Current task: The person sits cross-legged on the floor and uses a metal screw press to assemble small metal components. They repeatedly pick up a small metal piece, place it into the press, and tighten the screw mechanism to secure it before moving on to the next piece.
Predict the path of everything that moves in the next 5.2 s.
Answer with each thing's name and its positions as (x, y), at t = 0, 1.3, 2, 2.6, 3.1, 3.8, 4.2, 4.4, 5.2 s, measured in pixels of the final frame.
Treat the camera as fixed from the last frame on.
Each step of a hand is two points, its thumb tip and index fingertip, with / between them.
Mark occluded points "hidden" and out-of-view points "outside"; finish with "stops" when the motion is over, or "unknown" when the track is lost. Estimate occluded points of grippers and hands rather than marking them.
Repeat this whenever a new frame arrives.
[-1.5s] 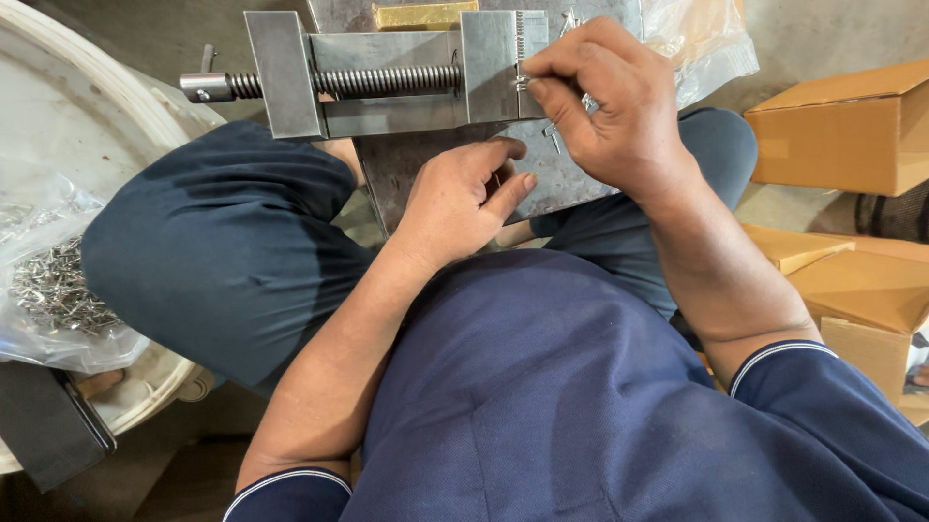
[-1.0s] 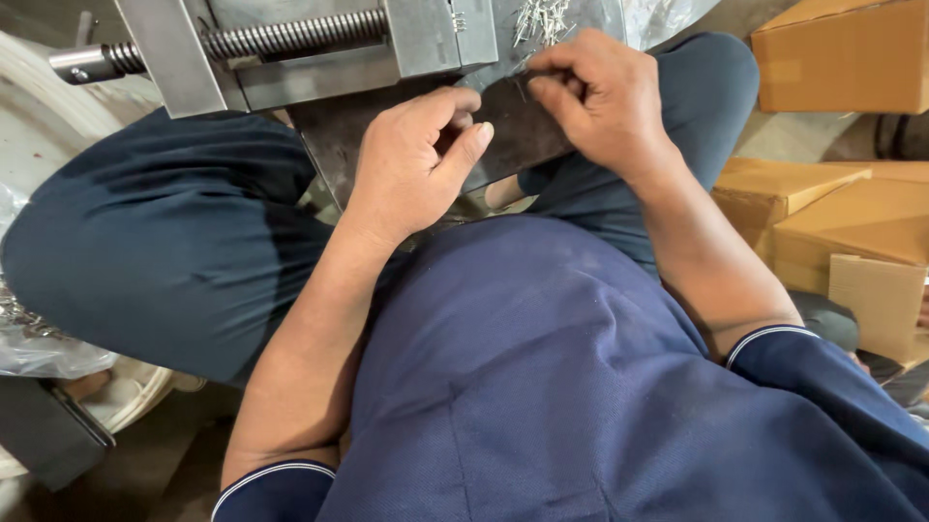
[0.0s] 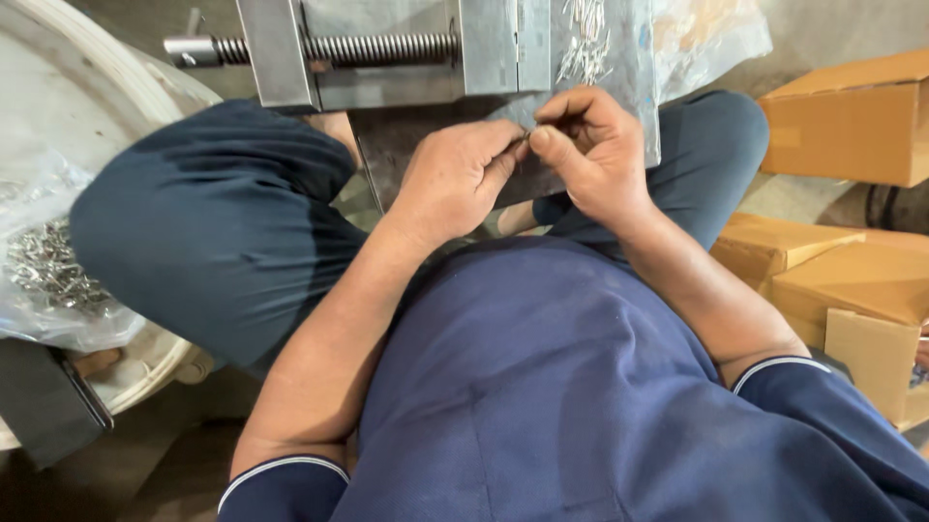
small silver metal pin: hidden (555, 102) (536, 129) (538, 126) (525, 58) hidden hidden hidden hidden
small silver metal pin: hidden hidden hidden hidden hidden hidden (563, 99) (559, 96) (523, 137)
left hand: (524, 152)/(508, 153) (522, 155)/(518, 130) (518, 157)/(516, 122) (523, 155)/(514, 138) (528, 160)/(521, 133) (523, 162)/(518, 132) (521, 163)/(512, 139) (522, 162)/(513, 137) (520, 156)/(510, 151)
right hand: (538, 131)/(544, 115) (576, 87)/(581, 76) (547, 128)/(549, 124) (547, 125)/(553, 121) (538, 54)/(549, 54) (600, 72)/(603, 60) (570, 104)/(576, 82) (565, 95)/(570, 87) (531, 134)/(538, 129)

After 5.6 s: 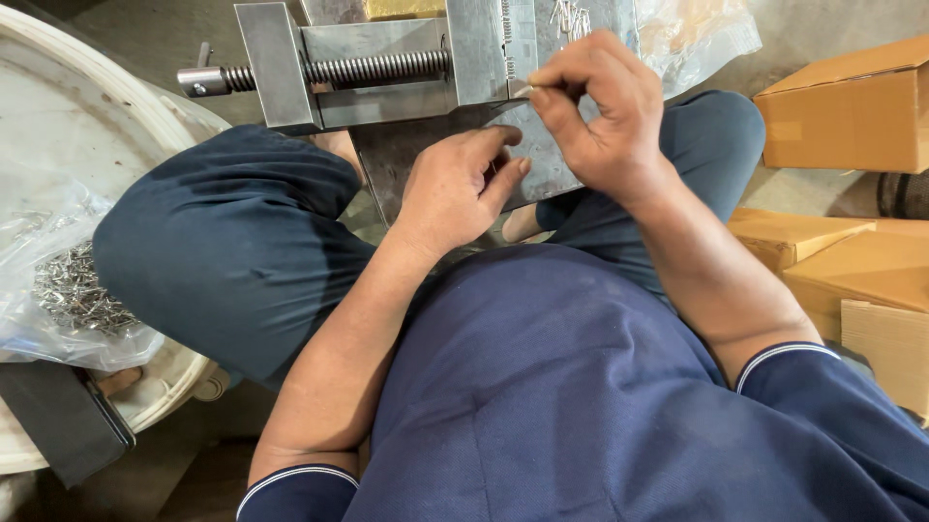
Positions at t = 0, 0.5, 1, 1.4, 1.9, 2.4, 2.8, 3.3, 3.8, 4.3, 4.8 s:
small silver metal pin: hidden hidden hidden (557, 102) (522, 143) (520, 144) (522, 147) (515, 86) hidden hidden hidden
left hand: (523, 164)/(516, 136) (524, 167)/(520, 138) (522, 170)/(513, 144) (523, 169)/(513, 142) (524, 166)/(511, 160) (522, 166)/(505, 162) (516, 164)/(517, 150) (525, 165)/(518, 139) (522, 166)/(515, 141) stops
right hand: (537, 87)/(545, 80) (534, 79)/(533, 67) (584, 99)/(593, 92) (559, 102)/(568, 96) (529, 131)/(537, 132) (527, 137)/(534, 136) (530, 147)/(535, 141) (531, 84)/(533, 78) (609, 67)/(604, 49) (552, 134)/(549, 119) (544, 146)/(552, 136)

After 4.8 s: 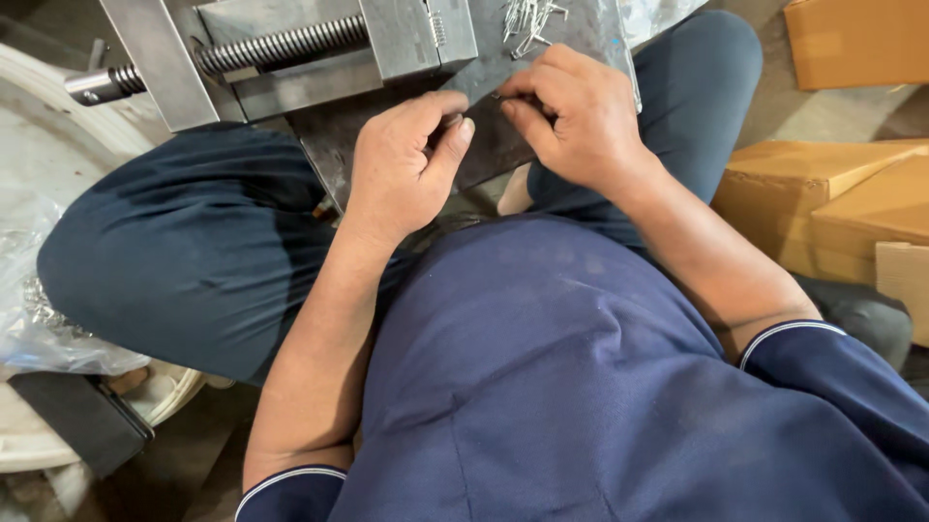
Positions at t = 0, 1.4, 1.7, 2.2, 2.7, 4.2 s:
small silver metal pin: (496, 97) (502, 60) (473, 35) (458, 40) hidden hidden
small silver metal pin: hidden hidden hidden hidden (517, 55) (487, 103)
left hand: (468, 125)/(463, 107) (486, 126)/(480, 94) (492, 132)/(484, 98) (481, 131)/(474, 98) (474, 131)/(464, 108) (482, 121)/(470, 122)
right hand: (511, 105)/(518, 92) (505, 62)/(512, 51) (483, 24)/(493, 21) (520, 17)/(518, 3) (529, 65)/(530, 50) (507, 92)/(504, 91)

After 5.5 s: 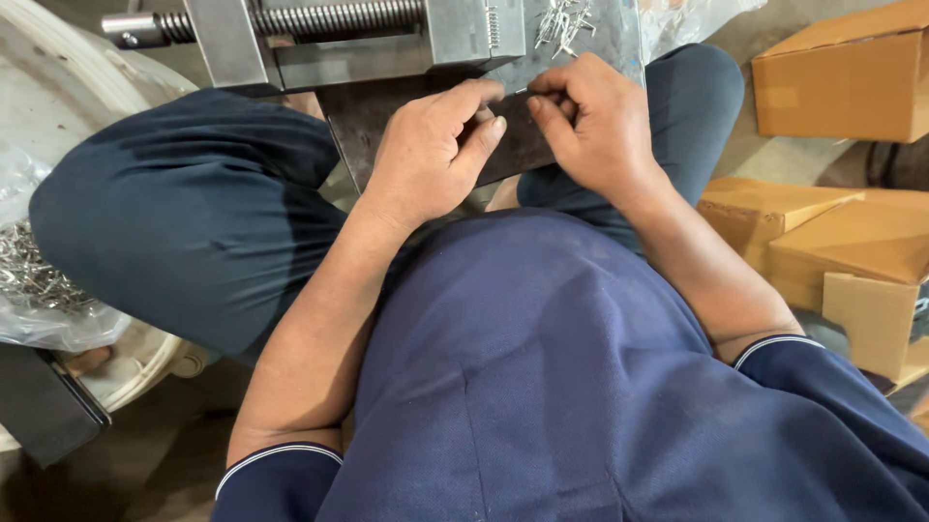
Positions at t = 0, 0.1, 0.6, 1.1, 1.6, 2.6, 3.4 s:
small silver metal pin: (520, 91) (518, 92) (505, 113) (508, 115) (505, 49) (499, 47) hidden
left hand: (497, 126)/(498, 92) (498, 126)/(497, 91) (506, 129)/(498, 112) (507, 131)/(495, 132) (510, 130)/(507, 89) (508, 133)/(504, 79) (500, 136)/(494, 101)
right hand: (533, 100)/(540, 87) (528, 103)/(532, 88) (531, 101)/(529, 106) (517, 113)/(528, 102) (518, 51)/(536, 46) (542, 32)/(545, 23) (544, 78)/(546, 62)

